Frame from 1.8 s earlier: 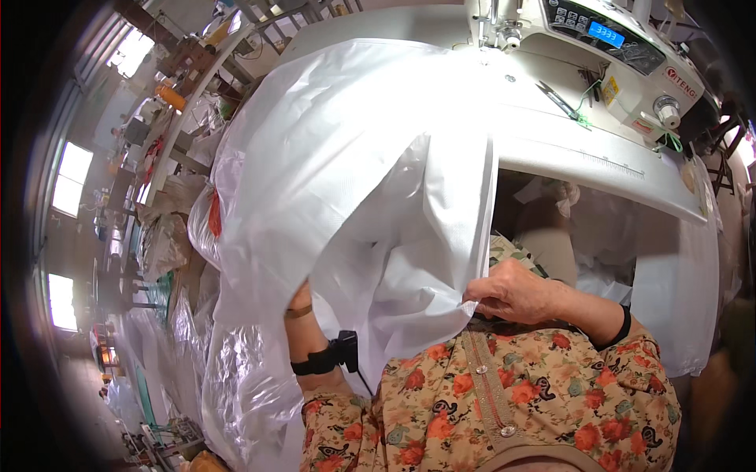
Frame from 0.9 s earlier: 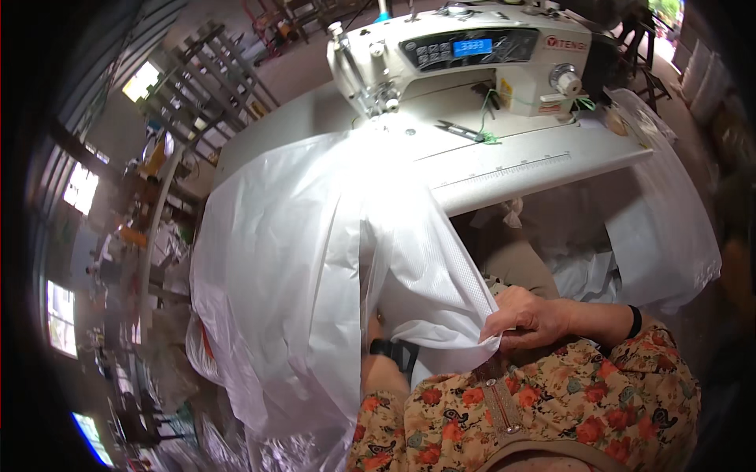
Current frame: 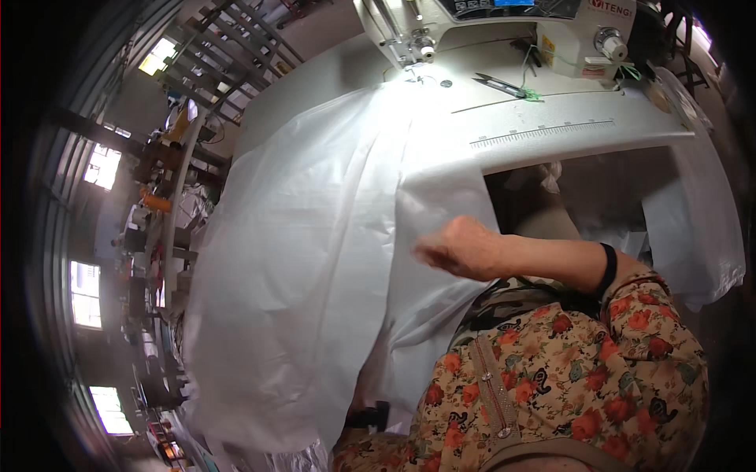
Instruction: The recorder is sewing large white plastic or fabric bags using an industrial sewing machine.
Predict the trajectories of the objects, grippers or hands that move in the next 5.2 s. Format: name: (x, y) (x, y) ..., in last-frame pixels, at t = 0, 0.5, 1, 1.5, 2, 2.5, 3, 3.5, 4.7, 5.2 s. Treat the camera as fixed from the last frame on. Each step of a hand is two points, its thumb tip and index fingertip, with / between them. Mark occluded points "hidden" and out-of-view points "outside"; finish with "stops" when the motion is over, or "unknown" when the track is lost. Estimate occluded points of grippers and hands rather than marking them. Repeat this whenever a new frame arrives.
large white woven bag with clear plastic liner: (325, 254) (332, 238) (345, 228) (345, 237) (356, 233) (354, 249) (353, 257) (353, 260) (361, 248) (360, 251)
left hand: (412, 309)/(412, 299) (431, 269)/(413, 234) (376, 285)/(373, 277) (397, 277)/(386, 270) (414, 268)/(408, 279) (440, 296)/(436, 293) (435, 293)/(434, 288) (403, 286)/(405, 286) (437, 288)/(442, 291) (430, 291)/(428, 295)
right hand: (425, 265)/(422, 251) (413, 202)/(405, 219) (436, 250)/(427, 257) (415, 247)/(415, 247) (462, 297)/(450, 310) (451, 321)/(459, 323) (468, 242)/(472, 233) (454, 270)/(458, 241) (454, 349)/(454, 339) (482, 247)/(488, 247)

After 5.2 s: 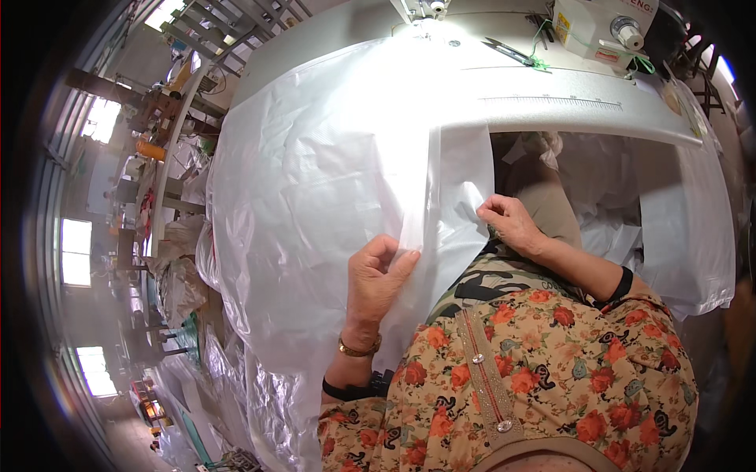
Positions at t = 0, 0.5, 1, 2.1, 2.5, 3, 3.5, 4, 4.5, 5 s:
large white woven bag with clear plastic liner: (343, 201) (345, 202) (334, 210) (316, 187) (316, 204) (327, 206) (329, 206) (344, 199) stops
left hand: (414, 252)/(411, 255) (360, 237)/(352, 248) (424, 256)/(421, 260) (412, 268)/(408, 263) (421, 266)/(419, 263) (435, 261)/(435, 262) (443, 261)/(440, 263) (479, 257)/(476, 255) (475, 259)/(471, 260) (475, 266)/(473, 266)
right hand: (477, 215)/(484, 217) (478, 253)/(475, 250) (437, 326)/(447, 316) (380, 203)/(368, 193) (438, 76)/(438, 90) (441, 38)/(436, 43) (433, 36)/(433, 48) (452, 43)/(461, 44) (452, 53)/(457, 49) (451, 55)/(454, 57)

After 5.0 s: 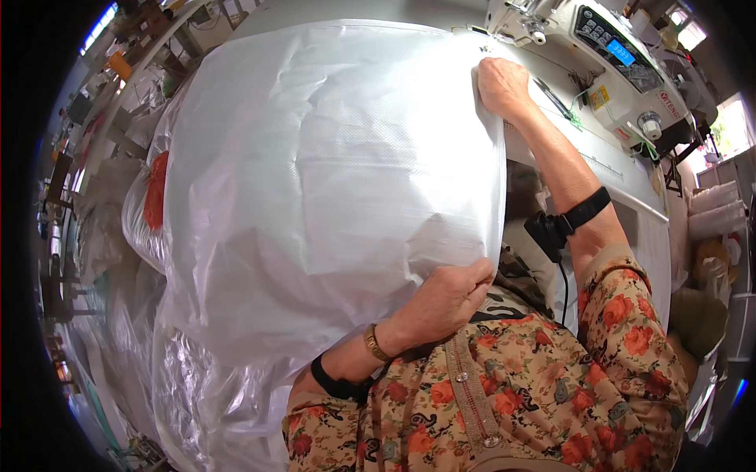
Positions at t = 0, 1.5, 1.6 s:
right hand: (489, 79)/(489, 81) (476, 98)/(474, 100) (475, 96)/(474, 98)

